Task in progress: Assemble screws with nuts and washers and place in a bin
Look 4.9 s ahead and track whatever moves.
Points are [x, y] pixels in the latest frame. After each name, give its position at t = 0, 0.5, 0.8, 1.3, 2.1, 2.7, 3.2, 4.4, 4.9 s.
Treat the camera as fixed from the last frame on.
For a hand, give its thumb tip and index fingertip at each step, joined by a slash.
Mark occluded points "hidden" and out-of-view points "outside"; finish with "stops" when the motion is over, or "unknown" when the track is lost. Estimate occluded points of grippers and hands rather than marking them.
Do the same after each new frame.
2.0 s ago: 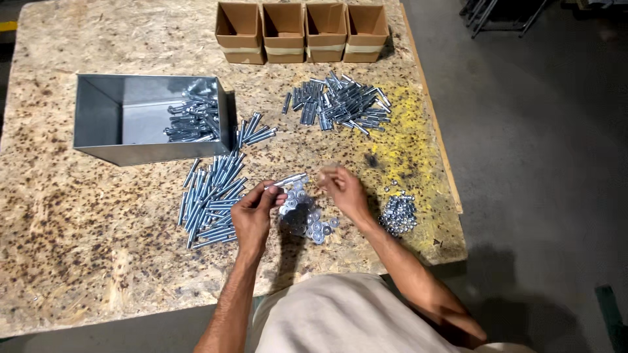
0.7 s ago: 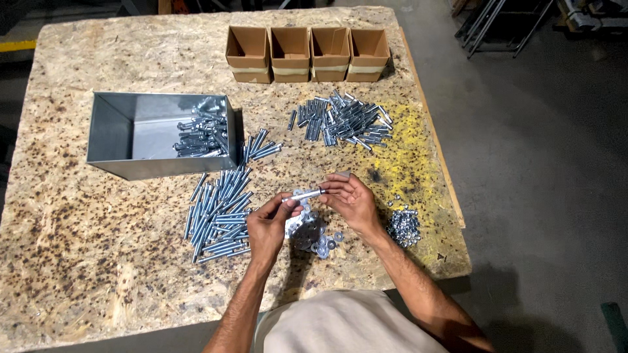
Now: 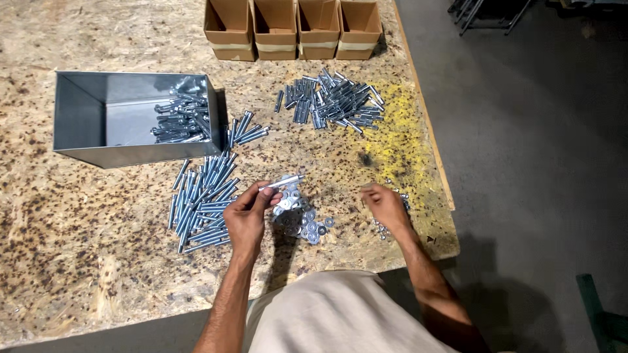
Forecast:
steel bolt with sleeve: [284, 182] [286, 183] [291, 182] [294, 186] [296, 188] [298, 187] [300, 180] [164, 114] hidden
left hand: [269, 189]/[267, 181] [274, 189]/[271, 181] [276, 188]/[274, 181] [280, 192]/[280, 184] [282, 191]/[281, 182] [286, 194]/[286, 186] [290, 189]/[286, 177] [150, 113]/[152, 107] [181, 123]/[185, 117]
right hand: [360, 197]/[360, 195] [379, 194]/[378, 187] [344, 187]/[343, 177] [321, 188]/[318, 178] [319, 189]/[321, 187] [319, 185]/[318, 184] [321, 180]/[321, 170] [344, 181]/[338, 178] [347, 180]/[342, 178]

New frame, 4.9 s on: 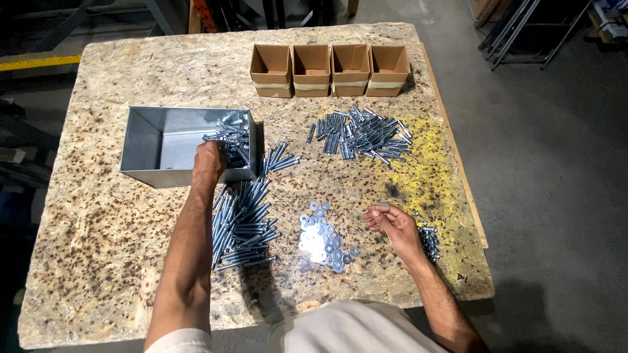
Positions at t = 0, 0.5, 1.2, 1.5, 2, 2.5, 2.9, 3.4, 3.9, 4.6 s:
steel sleeve tube: hidden hidden hidden hidden hidden hidden [337, 162] [342, 214] [336, 217] [343, 217]
left hand: [223, 151]/[228, 145] [214, 146]/[217, 135] [294, 210]/[298, 201] [296, 193]/[299, 186] [307, 156]/[310, 148] [310, 146]/[314, 140] [323, 174]/[329, 161] [328, 223]/[330, 215] [323, 226]/[324, 220] [330, 225]/[332, 219]
right hand: [374, 210]/[369, 208] [375, 213]/[366, 219] [360, 225]/[352, 227] [372, 225]/[364, 226] [377, 216]/[364, 229] [378, 223]/[370, 219] [364, 215]/[367, 199] [373, 204]/[361, 198] [374, 210]/[364, 201] [358, 219]/[356, 205]

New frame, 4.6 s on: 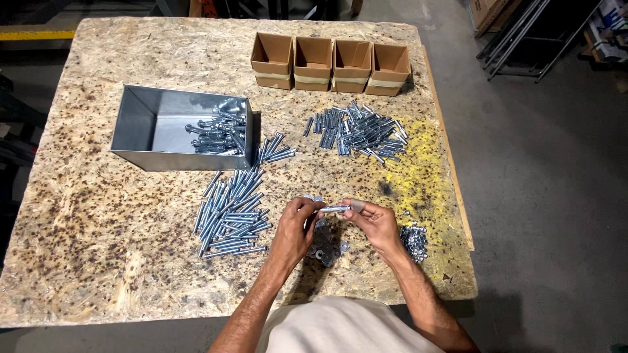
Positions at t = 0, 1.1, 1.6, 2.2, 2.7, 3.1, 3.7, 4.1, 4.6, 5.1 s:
steel sleeve tube: [335, 209] [351, 205] [347, 197] [338, 199] [309, 198] [303, 204] [313, 198] [317, 202] [309, 201] [304, 196]
long steel bolt: hidden hidden [314, 189] [313, 195] [306, 198] [299, 203] [310, 199] [314, 202] [306, 201] [301, 197]
left hand: [321, 216]/[324, 210] [279, 166]/[280, 167] [314, 193]/[305, 179] [314, 199]/[301, 180] [292, 201]/[291, 186] [283, 208]/[282, 193] [293, 203]/[292, 189] [300, 207]/[301, 194] [296, 206]/[295, 193] [287, 202]/[288, 189]
right hand: [349, 212]/[348, 198] [368, 207]/[367, 197] [362, 202]/[362, 192] [353, 206]/[353, 194] [332, 199]/[330, 193] [321, 203]/[319, 195] [329, 205]/[332, 198] [328, 212]/[334, 189] [495, 300]/[502, 263] [560, 229]/[564, 211]

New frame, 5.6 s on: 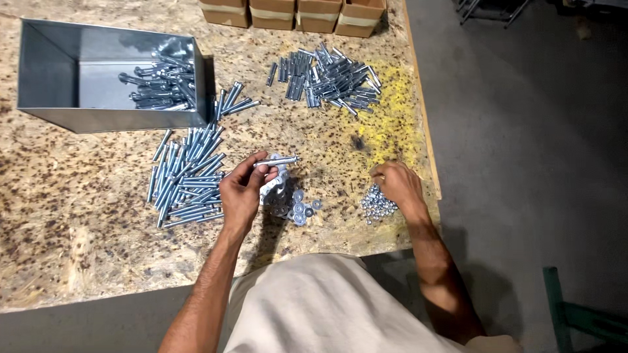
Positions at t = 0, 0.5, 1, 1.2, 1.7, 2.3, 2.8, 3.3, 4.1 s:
right hand: [373, 180]/[373, 178] [373, 183]/[376, 181] [359, 175]/[364, 171] [345, 167]/[346, 156] [311, 167]/[314, 153] [307, 168]/[308, 153] [306, 168]/[308, 152] [306, 171]/[307, 155] [306, 171]/[305, 158]

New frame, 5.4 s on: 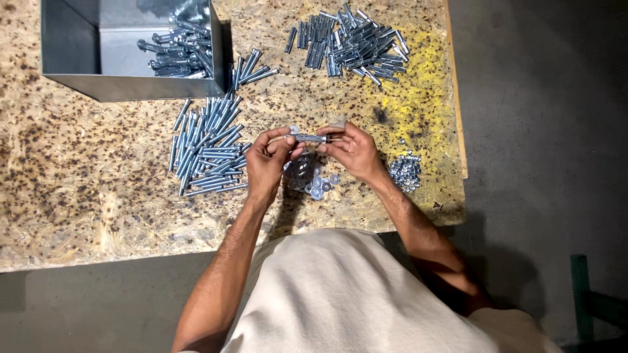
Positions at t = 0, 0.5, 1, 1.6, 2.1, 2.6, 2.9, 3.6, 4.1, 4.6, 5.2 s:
steel sleeve tube: [310, 138] [310, 141] [309, 139] [308, 141] [309, 139] [310, 145] [311, 150] [312, 150] [311, 149] [311, 149] [295, 148]
long steel bolt: [307, 138] [308, 141] [307, 139] [307, 141] [308, 139] [309, 145] [310, 150] [311, 150] [310, 149] [310, 149] [293, 148]
left hand: [290, 140]/[287, 130] [291, 141]/[292, 135] [287, 141]/[285, 135] [288, 145]/[287, 138] [287, 144]/[286, 137] [288, 147]/[287, 141] [294, 150]/[294, 141] [293, 150]/[292, 143] [291, 147]/[292, 147] [289, 148]/[293, 148] [277, 139]/[281, 141]
right hand: [320, 149]/[323, 130] [327, 143]/[326, 131] [333, 143]/[331, 131] [329, 142]/[327, 133] [327, 140]/[327, 127] [322, 152]/[326, 134] [323, 155]/[324, 139] [325, 154]/[326, 141] [329, 149]/[326, 142] [329, 148]/[327, 143] [343, 139]/[330, 154]

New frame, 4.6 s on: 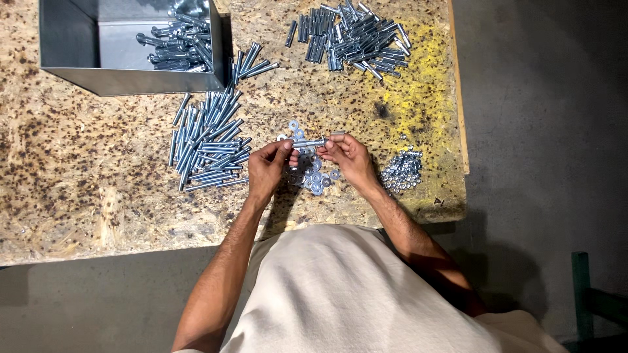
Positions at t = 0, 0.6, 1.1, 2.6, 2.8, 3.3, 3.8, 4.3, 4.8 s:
steel sleeve tube: [310, 143] [295, 142] hidden hidden hidden hidden hidden hidden hidden
long steel bolt: [309, 143] [293, 142] hidden hidden hidden hidden hidden hidden hidden
long steel bolt: hidden hidden hidden hidden hidden [286, 132] [300, 161] [307, 125] [308, 140]
steel sleeve tube: hidden hidden hidden hidden hidden hidden hidden [339, 124] [316, 140]
left hand: [289, 142]/[293, 142] [276, 133]/[281, 135] [159, 11]/[156, 11] [276, 76]/[280, 73] [278, 82]/[278, 81] [280, 115]/[281, 110] [289, 151]/[287, 142] [285, 131]/[281, 125] [293, 144]/[287, 135]
right hand: [329, 142]/[327, 137] [343, 133]/[330, 148] [341, 145]/[333, 150] [353, 151]/[345, 161] [355, 151]/[347, 160] [363, 96]/[360, 87] [357, 71]/[357, 64] [350, 124]/[352, 111] [315, 152]/[327, 120]

